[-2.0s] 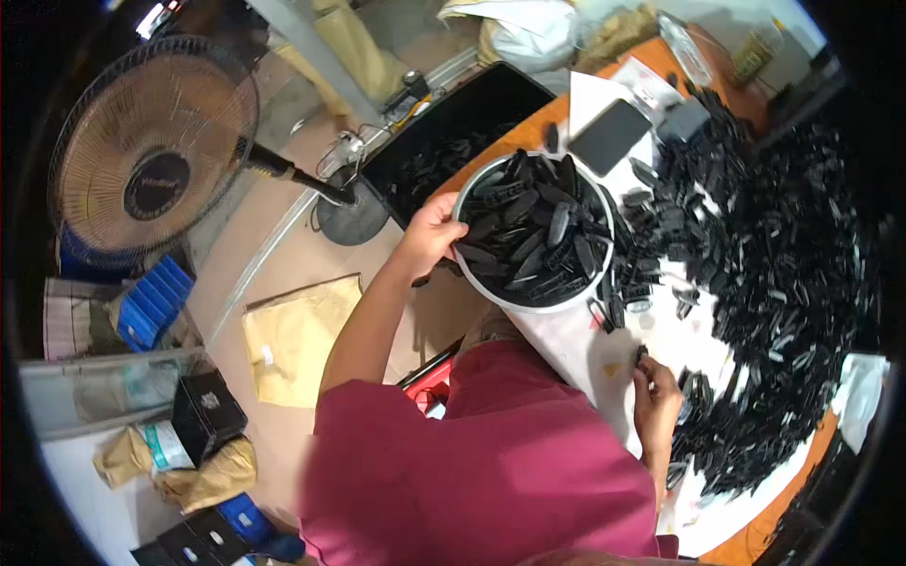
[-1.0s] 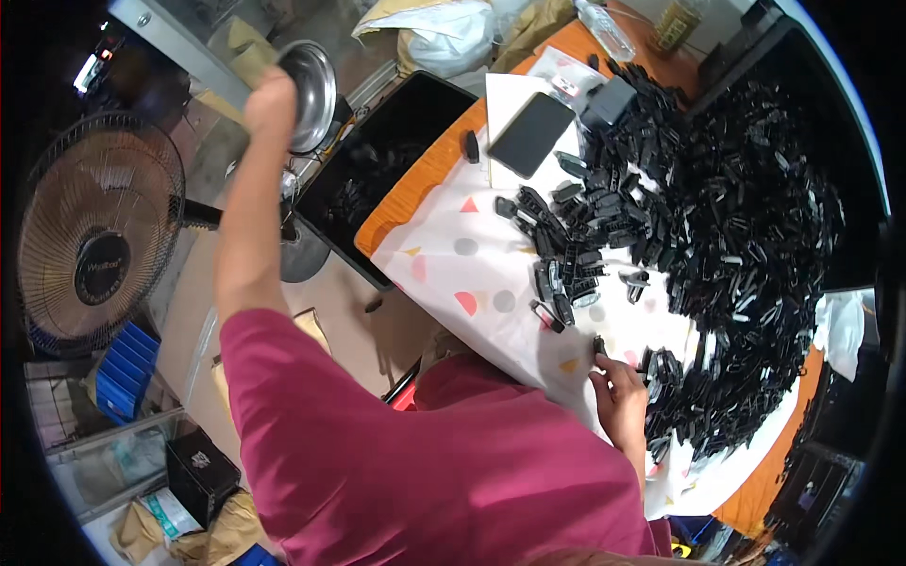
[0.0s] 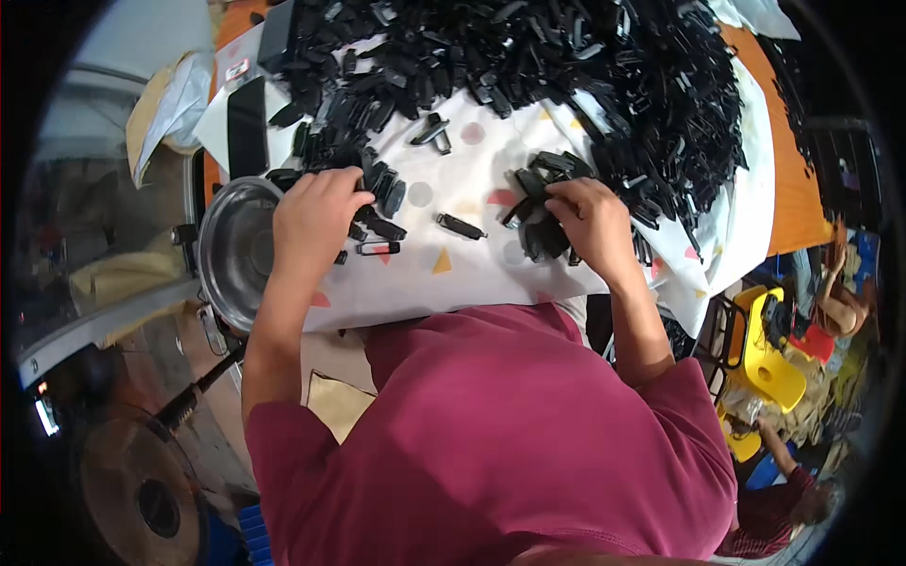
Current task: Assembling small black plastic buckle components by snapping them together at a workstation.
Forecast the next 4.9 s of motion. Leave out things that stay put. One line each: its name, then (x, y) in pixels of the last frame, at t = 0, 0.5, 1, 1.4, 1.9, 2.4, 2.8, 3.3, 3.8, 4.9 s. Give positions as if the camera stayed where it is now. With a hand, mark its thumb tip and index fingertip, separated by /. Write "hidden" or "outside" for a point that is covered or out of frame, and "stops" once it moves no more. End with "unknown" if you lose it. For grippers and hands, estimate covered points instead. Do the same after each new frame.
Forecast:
black plastic buckle half: hidden (435, 202) (377, 226) (392, 224) (422, 181) (465, 166) (464, 158) (474, 181) (467, 175) (280, 233)
black plastic buckle frame: (430, 132) (430, 132) (430, 132) (430, 132) (494, 139) (483, 160) (494, 159) (504, 181) (496, 175) hidden
black plastic buckle half: hidden (517, 197) (481, 184) stops
left hand: (358, 196)/(359, 176) (433, 201)/(438, 167) (386, 207)/(391, 206) (396, 236)/(391, 220) (408, 180)/(412, 173) (470, 173)/(464, 150) (471, 173)/(463, 141) (486, 204)/(479, 164) (472, 177)/(481, 155) (426, 197)/(432, 184)
right hand: (560, 200)/(561, 182) (512, 200)/(516, 181) (539, 249)/(526, 235) (485, 201)/(482, 189) (489, 153)/(500, 133) (493, 155)/(499, 130) (506, 176)/(494, 142) (526, 194)/(502, 166) (493, 198)/(490, 165) (486, 201)/(489, 180)

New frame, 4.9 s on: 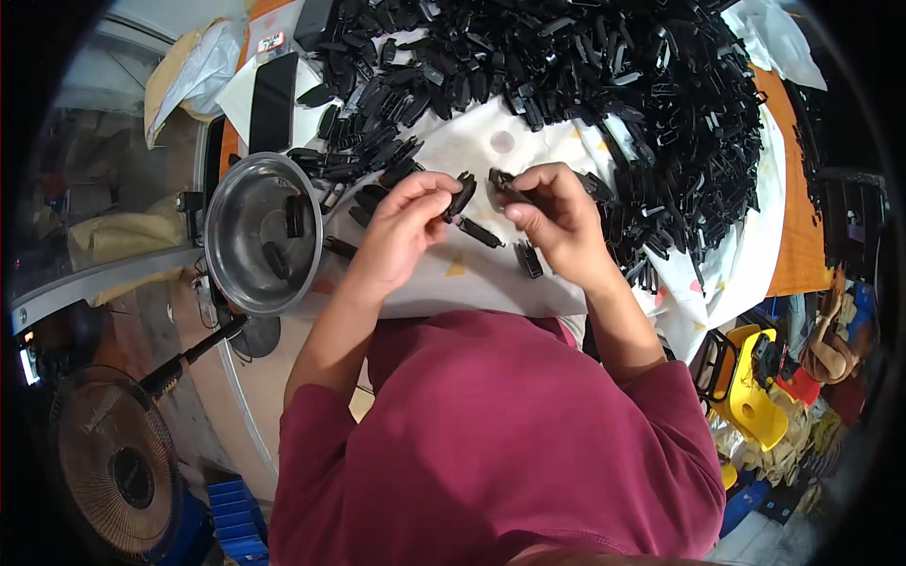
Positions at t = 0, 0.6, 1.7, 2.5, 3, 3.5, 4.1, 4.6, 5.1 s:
black plastic buckle half: (480, 232) (480, 232) (418, 242) (497, 234) (494, 226) (477, 233) (276, 242) stops
black plastic buckle half: (460, 195) (482, 209) (367, 227) (471, 224) (477, 218) (461, 230) hidden hidden hidden
black plastic buckle frame: (505, 185) (505, 212) hidden hidden hidden hidden hidden hidden hidden
black plastic buckle half: hidden hidden hidden hidden hidden hidden (407, 218) (437, 235) (468, 223)
left hand: (449, 199)/(456, 187) (490, 231)/(485, 188) (379, 227)/(360, 228) (484, 253)/(474, 202) (481, 242)/(470, 201) (445, 227)/(458, 209) (382, 216)/(368, 202) (435, 239)/(430, 210) (460, 249)/(452, 212)
right hand: (509, 211)/(515, 191) (519, 221)/(515, 188) (432, 244)/(427, 231) (519, 219)/(517, 217) (508, 204)/(504, 212) (483, 249)/(483, 226) (447, 216)/(431, 202) (471, 219)/(467, 192) (501, 206)/(492, 210)

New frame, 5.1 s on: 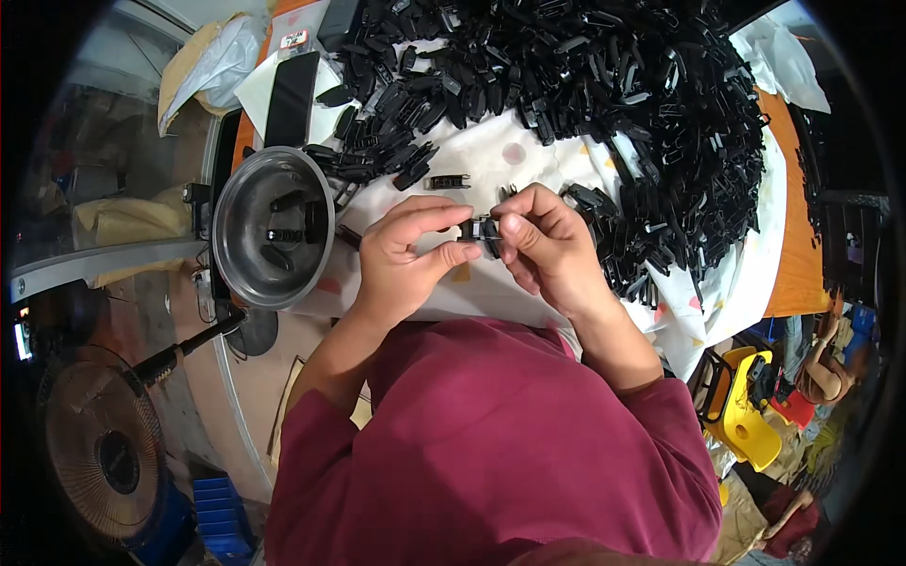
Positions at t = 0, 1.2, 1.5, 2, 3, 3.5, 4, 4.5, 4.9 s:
black plastic buckle half: (478, 229) (494, 238) (494, 238) (494, 238) (496, 247) (497, 250) (478, 215) (488, 199) (496, 185)
black plastic buckle half: hidden hidden (428, 178) (489, 207) (501, 232) (479, 251) (458, 269) (443, 257) (430, 247)
black plastic buckle frame: hidden hidden (579, 195) (557, 197) (511, 242) hidden hidden hidden hidden
left hand: (469, 254)/(464, 217) (429, 183)/(418, 170) (438, 187)/(434, 176) (499, 217)/(496, 194) (472, 217)/(491, 206) (484, 248)/(493, 236) (491, 230)/(487, 233) (430, 208)/(409, 205) (485, 198)/(492, 174)
right hand: (512, 213)/(502, 217) (535, 175)/(541, 159) (596, 205)/(600, 192) (553, 210)/(563, 200) (503, 255)/(509, 241) (609, 216)/(613, 209) (510, 233)/(511, 215) (499, 241)/(485, 224) (540, 201)/(527, 180)

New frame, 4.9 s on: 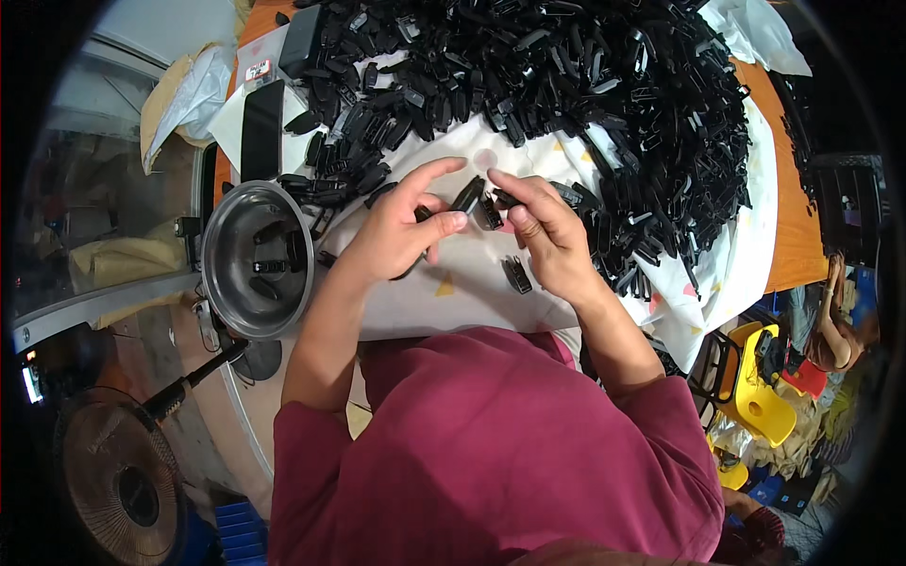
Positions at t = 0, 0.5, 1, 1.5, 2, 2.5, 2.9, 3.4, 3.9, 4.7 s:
black plastic buckle half: (467, 195) (480, 217) (479, 218) (271, 260) hidden hidden hidden hidden hidden hidden
black plastic buckle half: (428, 195) (428, 195) (428, 195) (383, 244) (474, 196) (459, 225) (452, 236) hidden hidden hidden
black plastic buckle half: (408, 266) (426, 278) (446, 291) hidden hidden hidden hidden hidden hidden hidden
left hand: (456, 210)/(462, 184) (480, 237)/(481, 200) (481, 235)/(484, 209) (285, 259)/(274, 240) (395, 223)/(387, 212) (450, 245)/(430, 207) (447, 249)/(441, 218) (472, 237)/(480, 219) (487, 223)/(490, 193) (496, 218)/(494, 198)
right hand: (512, 207)/(496, 187) (503, 237)/(505, 206) (495, 242)/(491, 214) (392, 260)/(388, 230) (468, 203)/(468, 166) (470, 244)/(468, 207) (479, 257)/(465, 227) (518, 268)/(530, 245) (584, 208)/(587, 192) (547, 179)/(575, 152)

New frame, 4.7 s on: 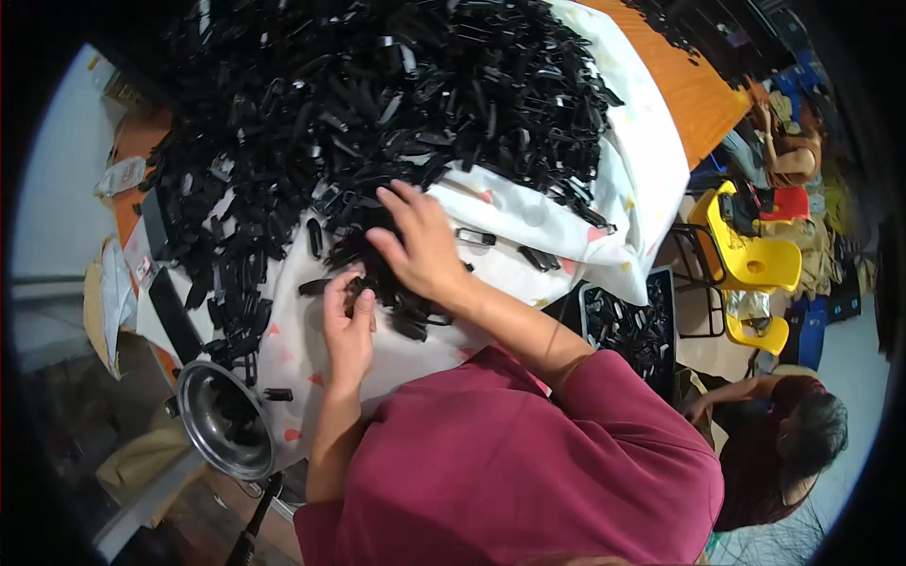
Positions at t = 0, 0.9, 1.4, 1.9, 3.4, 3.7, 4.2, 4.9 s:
black plastic buckle half: (355, 290) (351, 296) (353, 295) (342, 307) (353, 337) (358, 342) (356, 344) hidden
left hand: (365, 291)/(357, 274) (368, 300)/(357, 274) (365, 308)/(353, 279) (362, 317)/(336, 288) (353, 355)/(338, 319) (354, 359)/(344, 328) (335, 366)/(337, 331) (296, 306)/(292, 300)
right hand: (384, 231)/(392, 191) (391, 285)/(373, 266) (383, 271)/(373, 245) (394, 295)/(350, 281) (380, 347)/(365, 318) (385, 348)/(372, 325) (380, 351)/(366, 326) (398, 230)/(390, 214)

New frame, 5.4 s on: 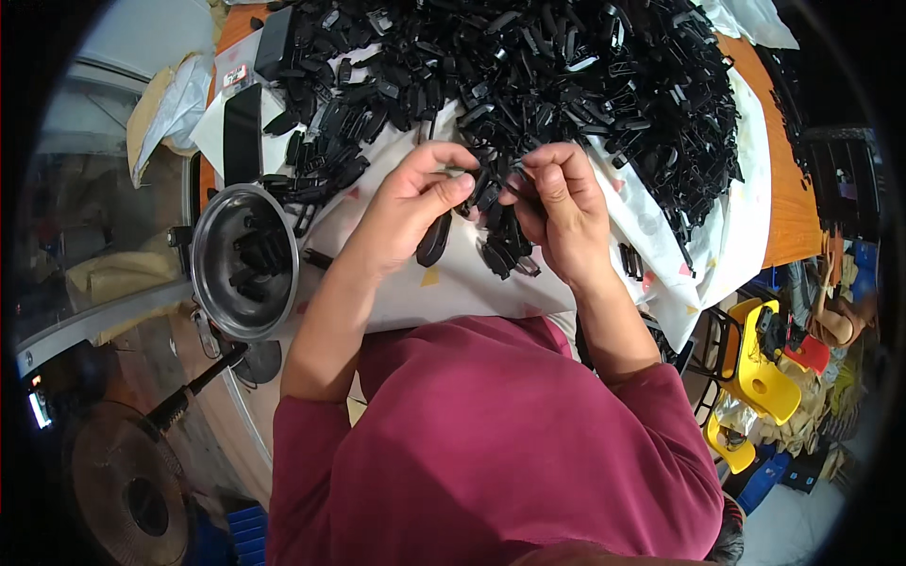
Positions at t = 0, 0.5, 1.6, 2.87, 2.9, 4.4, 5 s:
black plastic buckle half: (467, 181) (475, 206) (452, 227) hidden hidden hidden hidden
left hand: (466, 177)/(469, 164) (482, 235)/(479, 187) (411, 215)/(441, 203) (462, 229)/(459, 190) (462, 230)/(459, 191) (462, 198)/(455, 193) (399, 206)/(394, 177)
right hand: (545, 165)/(529, 160) (518, 200)/(504, 185) (465, 256)/(473, 242) (489, 229)/(488, 193) (492, 229)/(490, 194) (518, 142)/(525, 135) (445, 157)/(459, 144)

